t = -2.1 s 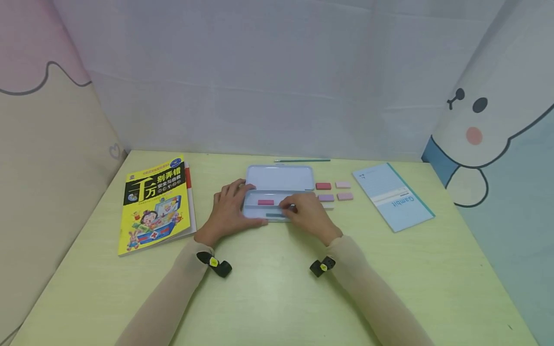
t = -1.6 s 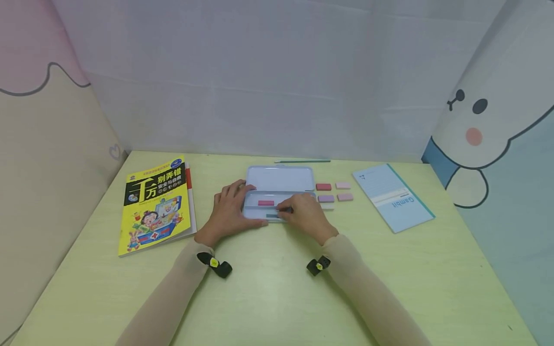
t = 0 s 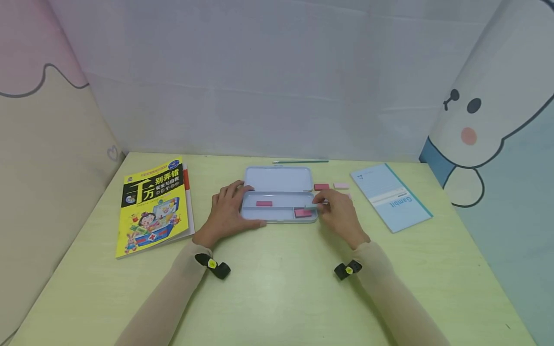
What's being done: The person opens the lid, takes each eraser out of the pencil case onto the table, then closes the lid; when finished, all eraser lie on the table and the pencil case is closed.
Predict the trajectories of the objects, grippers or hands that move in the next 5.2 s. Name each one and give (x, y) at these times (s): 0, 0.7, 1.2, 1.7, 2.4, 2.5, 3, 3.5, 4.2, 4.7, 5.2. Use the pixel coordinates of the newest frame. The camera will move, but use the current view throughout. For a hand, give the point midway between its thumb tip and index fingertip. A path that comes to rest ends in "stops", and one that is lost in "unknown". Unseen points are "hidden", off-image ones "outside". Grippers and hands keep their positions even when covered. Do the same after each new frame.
blue eraser: (306, 201) (329, 205) (344, 207) stops
right hand: (318, 205) (336, 204) (349, 205) (350, 206) (349, 203) (348, 203) (343, 195) (314, 194) (283, 203) (272, 203) (268, 204)

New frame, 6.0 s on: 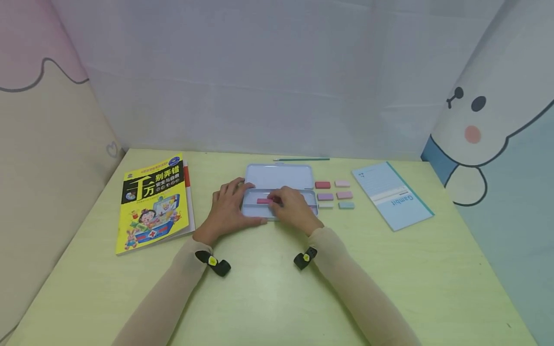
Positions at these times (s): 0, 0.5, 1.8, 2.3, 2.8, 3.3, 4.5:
dark pink eraser: (265, 201) (265, 201) (301, 194) (327, 203) (327, 216) (327, 217) hidden
right hand: (267, 202) (269, 201) (305, 195) (331, 203) (330, 215) (330, 215) (311, 210)

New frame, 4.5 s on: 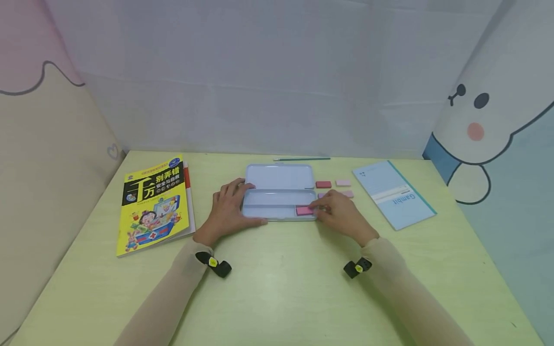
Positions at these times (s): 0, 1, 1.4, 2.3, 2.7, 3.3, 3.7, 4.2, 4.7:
pink eraser: (304, 210) (303, 212) (303, 213) (311, 206) (324, 206) (341, 210) (349, 214) stops
right hand: (312, 210) (306, 211) (306, 212) (313, 205) (327, 203) (344, 206) (352, 210) stops

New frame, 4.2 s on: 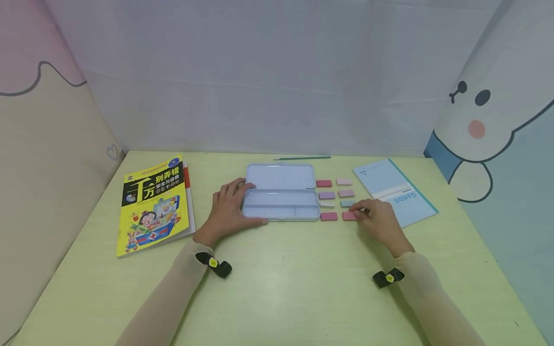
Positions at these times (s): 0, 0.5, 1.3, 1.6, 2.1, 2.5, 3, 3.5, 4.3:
right hand: (351, 212) (351, 211) (351, 206) (347, 187) (325, 164) (315, 156) (308, 156) (314, 150) (305, 177)

